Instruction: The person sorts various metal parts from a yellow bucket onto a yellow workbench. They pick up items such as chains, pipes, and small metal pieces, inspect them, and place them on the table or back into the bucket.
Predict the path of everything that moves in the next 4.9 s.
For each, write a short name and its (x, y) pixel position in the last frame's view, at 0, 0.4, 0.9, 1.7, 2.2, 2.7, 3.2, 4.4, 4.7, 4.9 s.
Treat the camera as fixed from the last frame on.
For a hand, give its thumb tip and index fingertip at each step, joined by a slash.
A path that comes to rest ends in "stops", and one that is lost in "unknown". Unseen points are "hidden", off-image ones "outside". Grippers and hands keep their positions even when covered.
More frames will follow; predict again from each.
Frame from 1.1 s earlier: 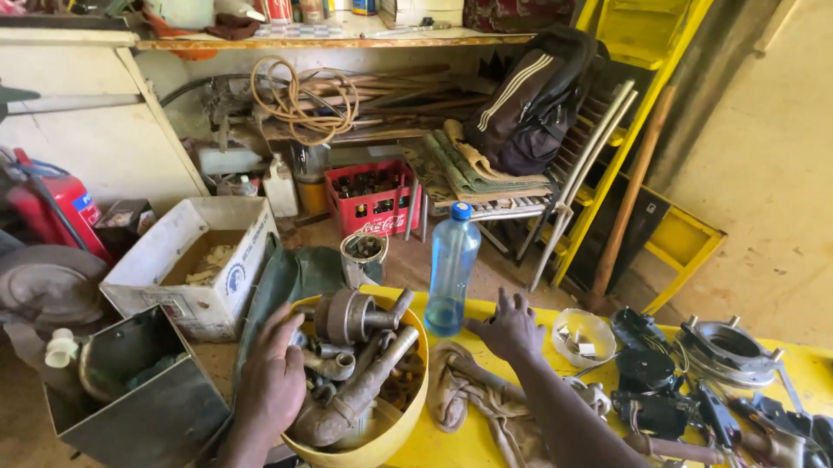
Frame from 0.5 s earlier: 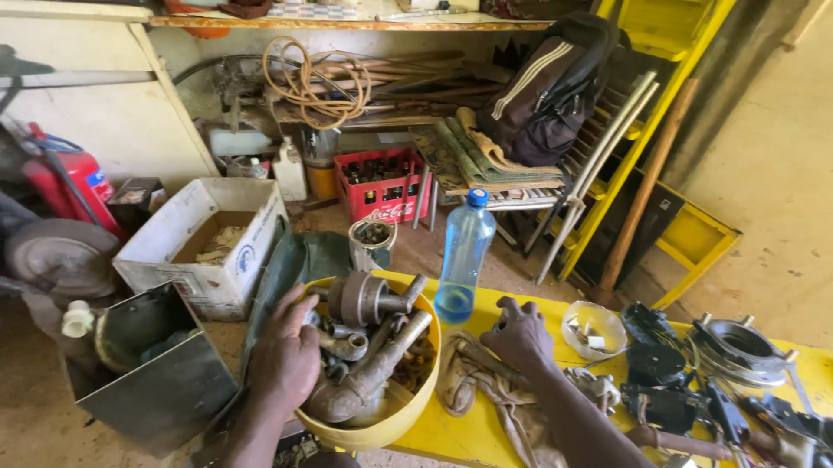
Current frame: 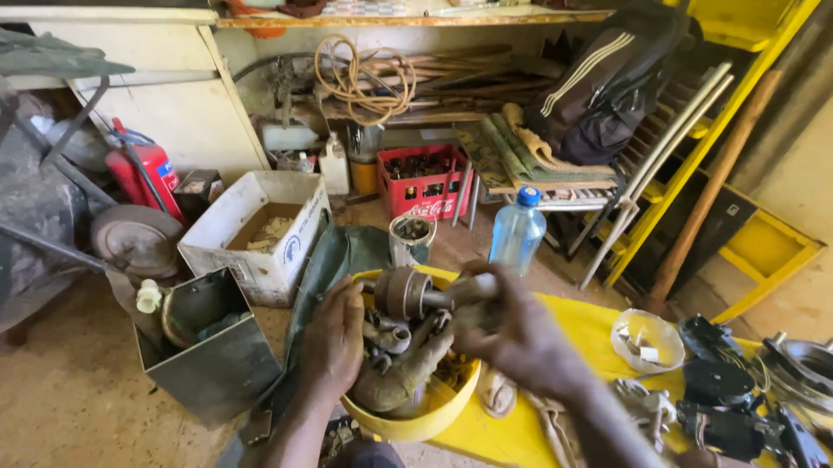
short threaded metal fitting: (476, 302) (439, 339) (447, 378) (461, 369) stops
long grey metal pipe: (555, 374) (555, 374) (555, 374) (550, 377) (503, 322) (424, 324) stops
bunch of silver metal clamps: (647, 407) (647, 407) (647, 407) (647, 407) (647, 407) (647, 407) (624, 429) (427, 316) stops
left hand: (352, 297)/(361, 282) (351, 295)/(358, 282) (359, 295)/(365, 300) (356, 300)/(363, 296) (339, 300)/(345, 279) (359, 306)/(362, 299) (356, 303)/(361, 299) (336, 306)/(339, 294) stops
right hand: (465, 333)/(460, 281) (424, 351)/(407, 299) (425, 402)/(433, 354) (572, 396)/(567, 374) (547, 349)/(535, 323) (489, 357)/(473, 340) (612, 398)/(617, 379) (596, 403)/(594, 382) (674, 451)/(661, 433) (667, 459)/(657, 457)

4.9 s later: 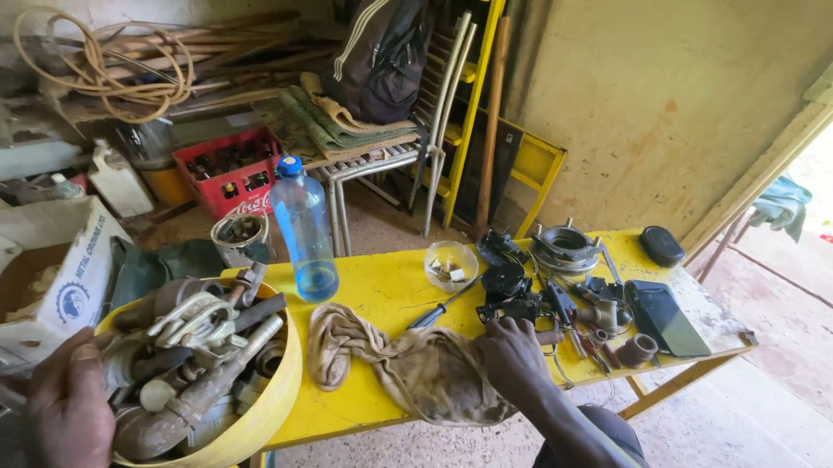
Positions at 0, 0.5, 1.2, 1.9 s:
rusty brown pipe: (545, 337) (537, 291) (258, 373) (252, 384)
right hand: (482, 353)/(476, 355) (536, 283)/(518, 262) (283, 343)/(280, 315) (509, 369)/(535, 337)

